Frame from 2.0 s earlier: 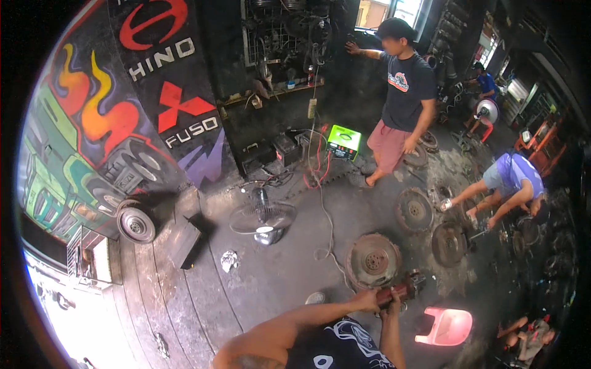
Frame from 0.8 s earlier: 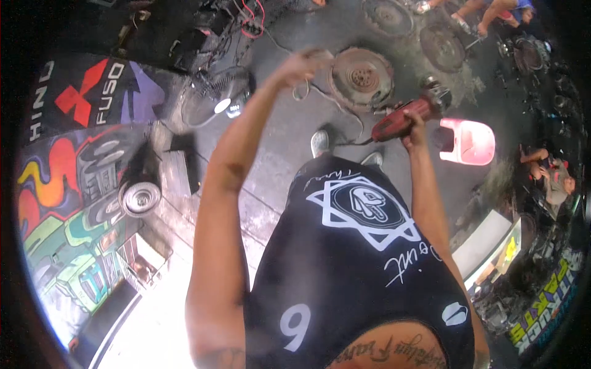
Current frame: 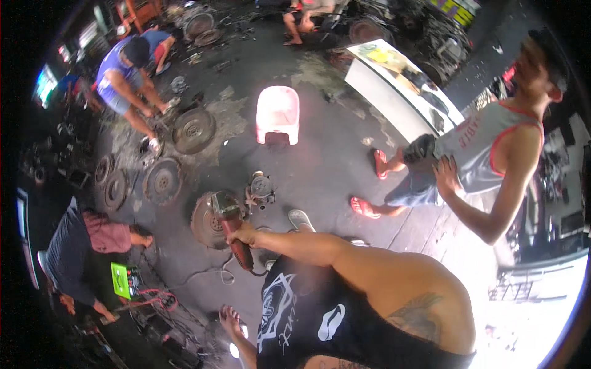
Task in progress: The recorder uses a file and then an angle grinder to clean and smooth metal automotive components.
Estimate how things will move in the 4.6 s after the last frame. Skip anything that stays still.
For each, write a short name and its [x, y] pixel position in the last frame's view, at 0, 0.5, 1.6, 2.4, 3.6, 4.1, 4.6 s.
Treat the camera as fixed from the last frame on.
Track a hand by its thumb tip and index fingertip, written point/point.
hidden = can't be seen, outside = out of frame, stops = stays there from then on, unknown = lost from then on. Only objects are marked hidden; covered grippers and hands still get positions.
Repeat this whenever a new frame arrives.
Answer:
red angle grinder: [235, 232] [261, 206] [253, 202] [234, 225] [237, 249] [222, 321] [207, 315]
left hand: [228, 308]/[225, 305] [264, 309]/[263, 310] [268, 303]/[266, 305] [262, 247]/[241, 238] [266, 262]/[249, 264] [253, 315]/[246, 322] [241, 311]/[232, 323]
right hand: [229, 241]/[226, 233] [254, 201]/[252, 196] [246, 197]/[244, 198] [234, 236]/[229, 228] [239, 257]/[237, 256] [230, 330]/[229, 328] [220, 324]/[219, 323]

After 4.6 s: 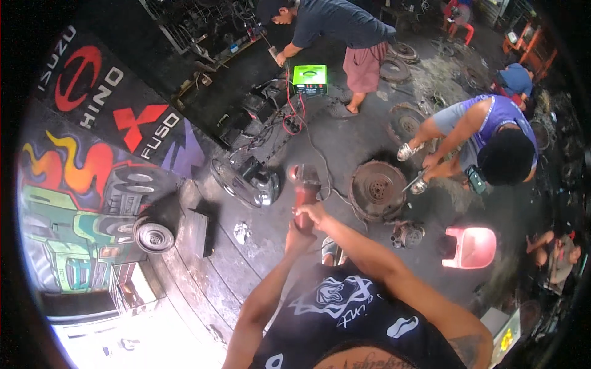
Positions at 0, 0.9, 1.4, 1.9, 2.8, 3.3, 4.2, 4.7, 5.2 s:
red angle grinder: [306, 196] [324, 204] [319, 218] [316, 202] [279, 141] [266, 126] [290, 115] stops
left hand: [314, 236]/[296, 221] [331, 240]/[311, 226] [332, 252]/[310, 241] [320, 235]/[306, 219] [285, 169]/[276, 155] [274, 124]/[274, 128] [300, 110]/[296, 117] stops
right hand: [297, 211]/[296, 207] [317, 214]/[315, 211] [315, 227]/[311, 225] [311, 208]/[308, 205] [273, 150]/[272, 149] [301, 103]/[307, 109] [286, 52]/[288, 53] [278, 59]/[279, 61] [272, 56]/[274, 58]

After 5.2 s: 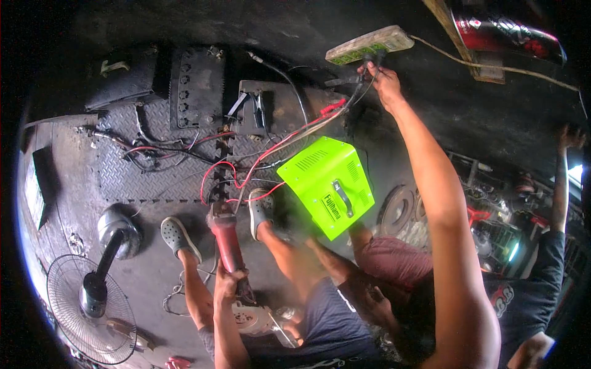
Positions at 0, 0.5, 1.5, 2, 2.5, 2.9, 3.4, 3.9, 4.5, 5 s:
red angle grinder: [228, 244] [216, 240] [220, 244] [224, 245] [229, 245] [230, 245] [229, 242] [223, 246] [227, 243] [220, 244]
black power plug with cord: [368, 63] [370, 66] [361, 74] [360, 78] [357, 69] [367, 71] [366, 98] [325, 89] [314, 68] [316, 65]
dirty white power strip with green sockets: [369, 46] [368, 47] [356, 58] [359, 65] [356, 57] [365, 59] [367, 81] [335, 62] [335, 62] [350, 55]
left hand: [246, 272]/[236, 257] [234, 269]/[224, 253] [237, 273]/[226, 258] [240, 273]/[231, 260] [243, 272]/[234, 258] [245, 270]/[236, 259] [243, 270]/[235, 258] [235, 273]/[229, 262] [238, 271]/[232, 263] [233, 274]/[226, 261]
right hand: [367, 63]/[362, 67] [370, 60]/[367, 63] [361, 75]/[356, 80] [359, 80]/[356, 87] [356, 70]/[352, 75] [361, 75]/[356, 80] [361, 104]/[355, 108] [326, 93]/[321, 99] [308, 68]/[305, 75] [312, 65]/[303, 70]

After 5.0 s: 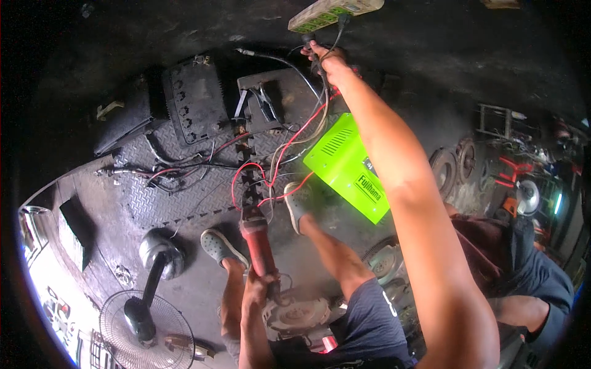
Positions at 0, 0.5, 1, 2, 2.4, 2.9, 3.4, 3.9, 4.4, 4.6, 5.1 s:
red angle grinder: [259, 247] [255, 247] [244, 234] [263, 251] [283, 261] [265, 324] [310, 331] [361, 334] [375, 327] [351, 318] [223, 316]
dirty white power strip with green sockets: [334, 13] [335, 11] [332, 0] [336, 14] stops
left hand: [276, 276]/[268, 264] [270, 276]/[265, 264] [258, 263]/[254, 250] [282, 282]/[268, 265] [297, 318]/[264, 289] outside/[236, 344] [307, 363]/[281, 331] [333, 360]/[338, 343] [348, 352]/[352, 332] [334, 353]/[316, 320] [256, 344]/[211, 315]
right hand: [308, 41]/[301, 49] [307, 36]/[297, 43] [312, 32]/[304, 40] [349, 157]/[347, 150] [284, 269]/[283, 258] [261, 324]/[252, 311] [295, 349]/[280, 336] [350, 358]/[338, 339] [367, 351]/[352, 335] [334, 354]/[326, 331] [225, 358]/[218, 323]

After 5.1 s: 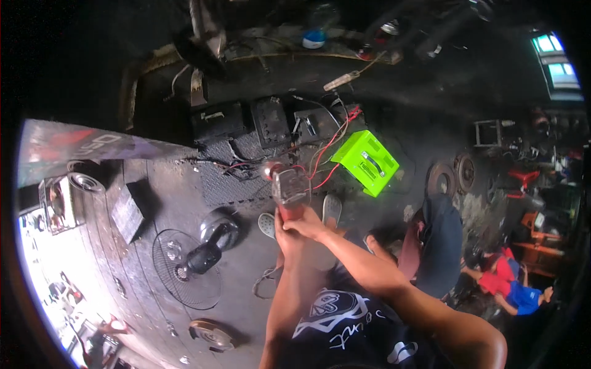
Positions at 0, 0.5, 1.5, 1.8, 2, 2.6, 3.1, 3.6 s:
black power plug with cord: [334, 91] [334, 91] [338, 98] stops
left hand: [304, 220]/[281, 206] [306, 215]/[291, 206] [309, 215]/[298, 206] [306, 215]/[296, 205] [305, 216]/[297, 206] [305, 214]/[303, 207] [304, 213]/[297, 205] [307, 216]/[302, 207]
right hand: [285, 225]/[285, 209] [369, 124]/[368, 125] [341, 96]/[343, 99] [343, 102]/[345, 105] [344, 105]/[347, 108] [346, 106]/[349, 108] [346, 102]/[347, 106] [345, 100]/[349, 104]

